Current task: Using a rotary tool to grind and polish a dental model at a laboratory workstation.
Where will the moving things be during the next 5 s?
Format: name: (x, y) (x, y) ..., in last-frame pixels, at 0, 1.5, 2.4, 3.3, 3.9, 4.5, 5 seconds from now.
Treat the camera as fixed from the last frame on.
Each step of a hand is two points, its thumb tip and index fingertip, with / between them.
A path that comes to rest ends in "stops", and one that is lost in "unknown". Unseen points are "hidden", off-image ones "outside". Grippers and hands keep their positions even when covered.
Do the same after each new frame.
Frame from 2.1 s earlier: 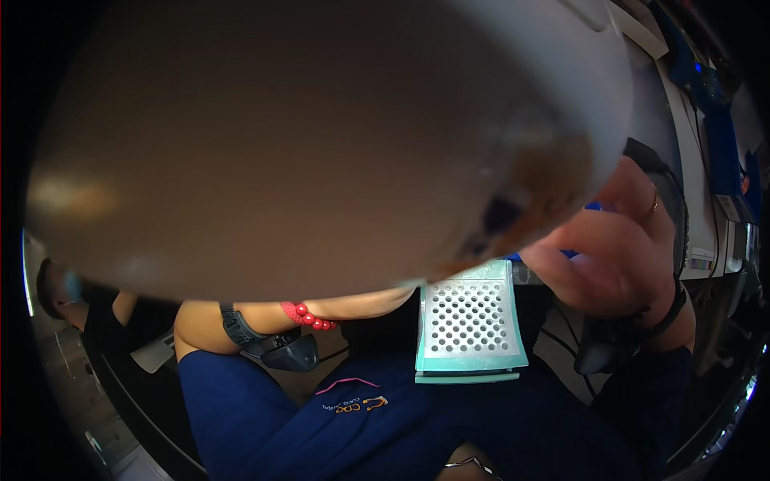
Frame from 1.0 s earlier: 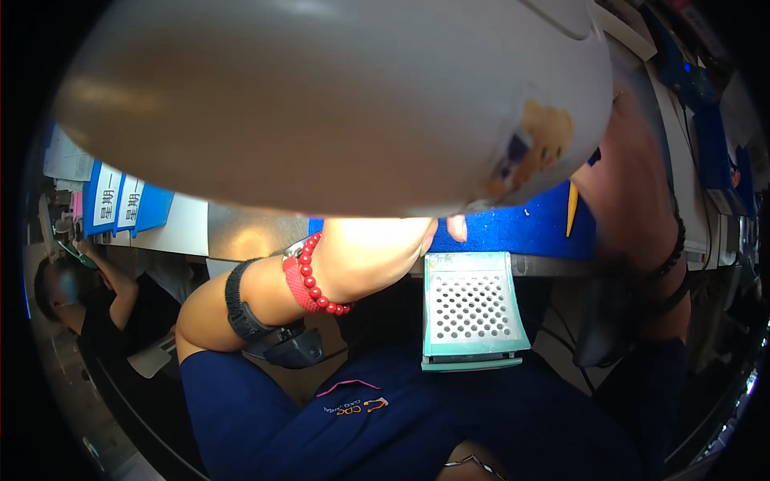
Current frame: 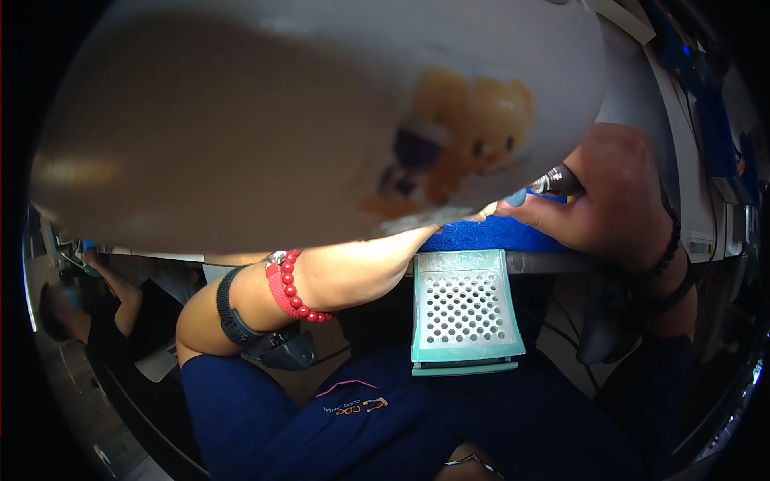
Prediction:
black rotary handpiece with blue wheel: (561, 180) (552, 189) stops
left hand: (434, 222)/(447, 209) (446, 214)/(460, 206) (468, 218)/(477, 212) (460, 217)/(470, 208) (457, 219)/(463, 210) (455, 215)/(457, 209) (465, 218)/(467, 212)
right hand: (516, 215)/(570, 189) (532, 209)/(559, 193) (530, 215)/(544, 182) (530, 218)/(554, 196) (530, 211)/(556, 191) stops

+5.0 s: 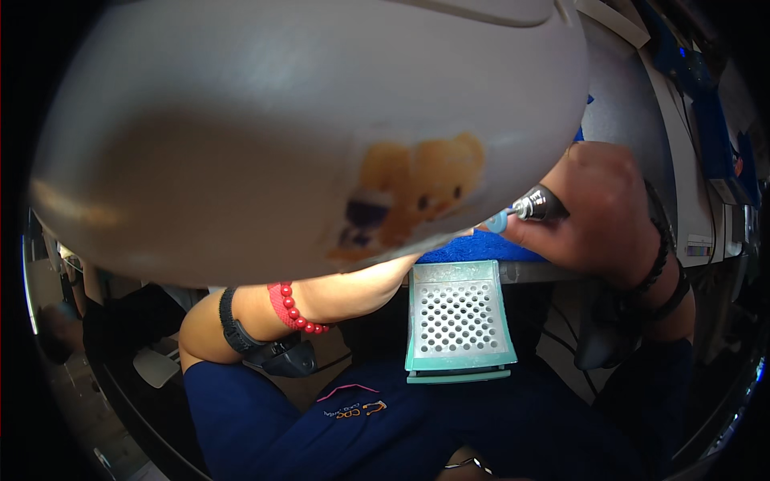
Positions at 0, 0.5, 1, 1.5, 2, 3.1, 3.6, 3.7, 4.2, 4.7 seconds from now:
black rotary handpiece with blue wheel: (543, 203) (543, 199) (542, 204) (546, 195) (544, 199) (548, 193) (540, 204) (543, 202) (543, 203) (560, 176)
left hand: (457, 230)/(459, 224) (451, 227)/(453, 221) (447, 229)/(450, 223) (443, 223)/(449, 211) (449, 225)/(448, 216) (445, 226)/(449, 211) (431, 224)/(432, 218) (430, 226)/(430, 218) (435, 228)/(439, 216) (431, 225)/(435, 210)
right hand: (523, 219)/(550, 206) (522, 214)/(550, 197) (521, 226)/(548, 204) (509, 218)/(543, 183) (521, 215)/(543, 187) (517, 209)/(554, 192) (520, 218)/(551, 205) (519, 221)/(552, 206) (521, 221)/(553, 208) (527, 198)/(544, 169)

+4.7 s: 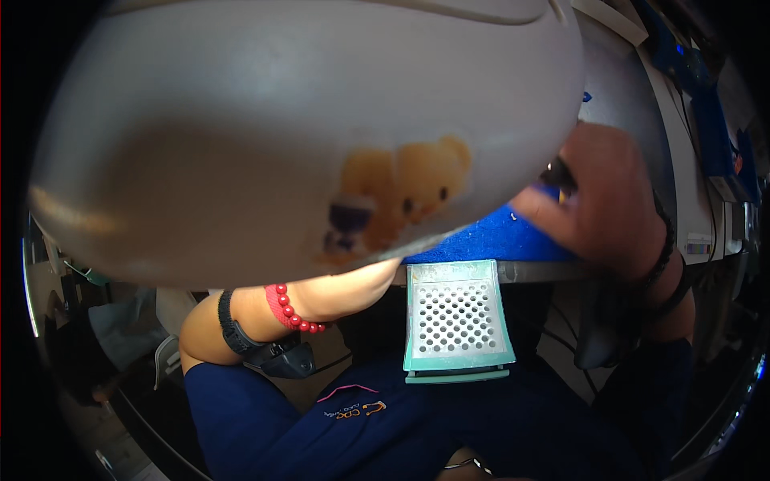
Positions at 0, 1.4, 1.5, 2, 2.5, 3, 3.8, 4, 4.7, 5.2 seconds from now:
black rotary handpiece with blue wheel: (558, 176) (613, 145) (613, 145) (613, 145) (613, 145) (613, 145) (613, 145) (613, 145) (613, 145) (585, 166)
plaster tooth die with metal pins: hidden hidden hidden (489, 224) (485, 242) (492, 237) (494, 237) (494, 236) hidden hidden
left hand: (429, 225)/(433, 211) (436, 226)/(444, 208) (438, 227)/(446, 209) (442, 230)/(455, 208) (463, 244)/(477, 222) (456, 244)/(468, 216) (426, 243)/(466, 233) (445, 252)/(454, 234) (417, 201)/(428, 183) (455, 223)/(473, 195)
right hand: (525, 197)/(542, 168) (496, 222)/(515, 192) (496, 226)/(516, 196) (496, 237)/(502, 202) (490, 270)/(520, 239) (484, 257)/(512, 217) (480, 281)/(519, 226) (481, 283)/(517, 228) (510, 209)/(512, 175) (557, 139)/(570, 112)

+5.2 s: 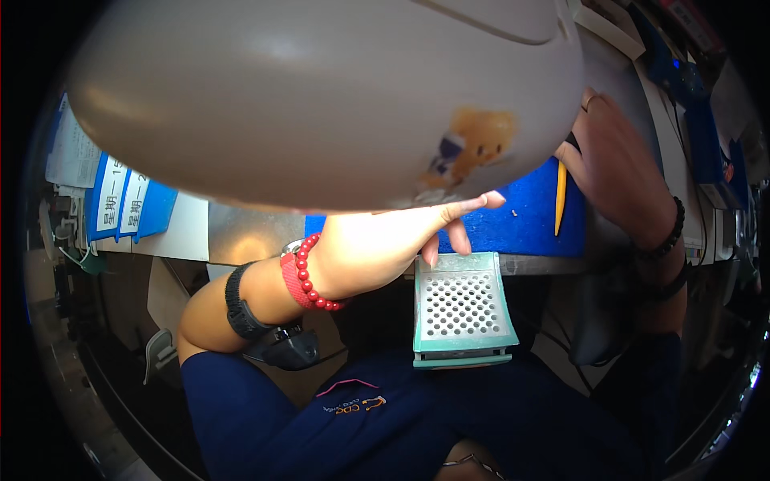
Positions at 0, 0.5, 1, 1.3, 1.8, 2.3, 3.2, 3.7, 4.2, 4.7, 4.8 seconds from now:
black rotary handpiece with blue wheel: (581, 165) (550, 185) (545, 192) (549, 203) stops
small ivory dental crown: hidden (484, 213) (485, 220) (487, 233) (488, 229) (479, 232) (478, 220) stops
left hand: (464, 214)/(480, 190) (475, 225)/(482, 213) (483, 227)/(486, 226) (480, 241)/(490, 232) (480, 236)/(485, 230) (460, 245)/(476, 237) (466, 223)/(481, 216) (463, 223)/(473, 223) (465, 228)/(474, 226) stops
right hand: (556, 144)/(568, 119) (513, 227)/(535, 162) (508, 235)/(532, 164) (514, 232)/(546, 179) (515, 229)/(548, 176) (505, 238)/(542, 180) (523, 218)/(540, 176) (531, 214)/(547, 192) (531, 217)/(548, 196) stops

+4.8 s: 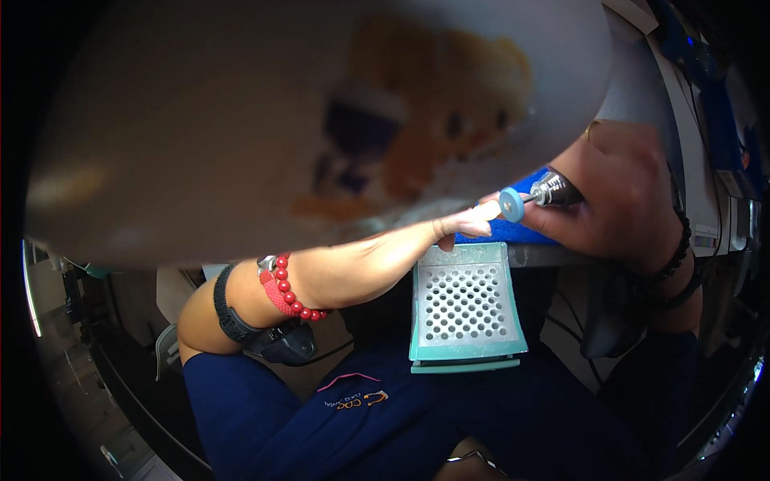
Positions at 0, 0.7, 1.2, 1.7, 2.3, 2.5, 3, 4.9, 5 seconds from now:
black rotary handpiece with blue wheel: (558, 190) (555, 192) (553, 198) (555, 195) (556, 189) (556, 193) (556, 203) (572, 250) (563, 283)
left hand: (466, 223)/(477, 221) (459, 221)/(470, 223) (457, 218)/(467, 216) (454, 226)/(464, 223) (474, 226)/(485, 219) (474, 226)/(485, 216) (470, 226)/(479, 215) (468, 229)/(478, 211) (462, 229)/(471, 206)
right hand: (542, 209)/(562, 181) (541, 213)/(556, 180) (540, 215)/(554, 183) (538, 214)/(553, 177) (541, 204)/(553, 158) (540, 207)/(558, 167) (543, 222)/(557, 184) (544, 219)/(556, 202) (536, 221)/(535, 209)

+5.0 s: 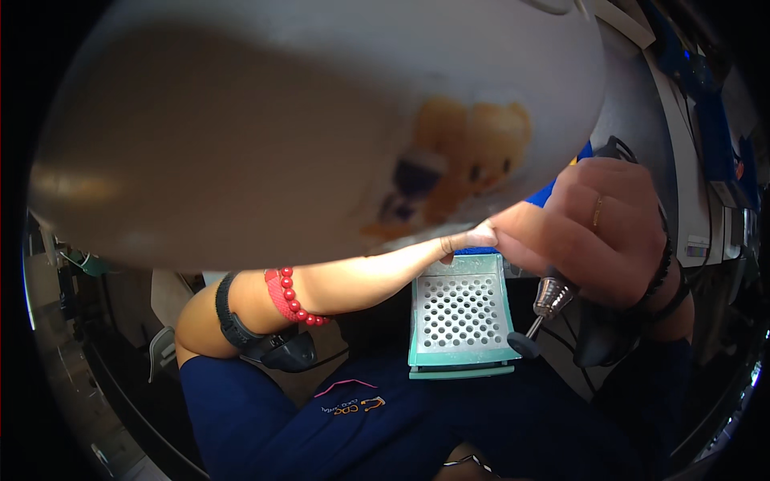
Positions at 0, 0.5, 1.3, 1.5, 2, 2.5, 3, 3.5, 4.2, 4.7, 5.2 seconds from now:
black rotary handpiece with blue wheel: (556, 292) (566, 196) (552, 203) (552, 205) (550, 218) (550, 216) (551, 212) (548, 210) (548, 212) (546, 212) (565, 260)
small ivory dental crown: (493, 222) (491, 221) (487, 218) (485, 225) (484, 237) (485, 233) (487, 231) (486, 228) (483, 229) (483, 228) (491, 223)
left hand: (460, 240)/(469, 218) (438, 225)/(455, 211) (454, 230)/(482, 228) (461, 229)/(471, 222) (459, 231)/(473, 232) (462, 232)/(472, 233) (466, 235)/(472, 234) (450, 229)/(460, 231) (435, 222)/(451, 218) (436, 223)/(452, 219) (450, 233)/(468, 212)
right hand: (530, 233)/(530, 222) (532, 215)/(544, 156) (539, 215)/(552, 180) (536, 218)/(554, 187) (535, 235)/(561, 214) (536, 230)/(562, 215) (537, 230)/(560, 215) (534, 230)/(555, 212) (533, 227)/(554, 203) (532, 227)/(547, 199) (521, 230)/(546, 210)

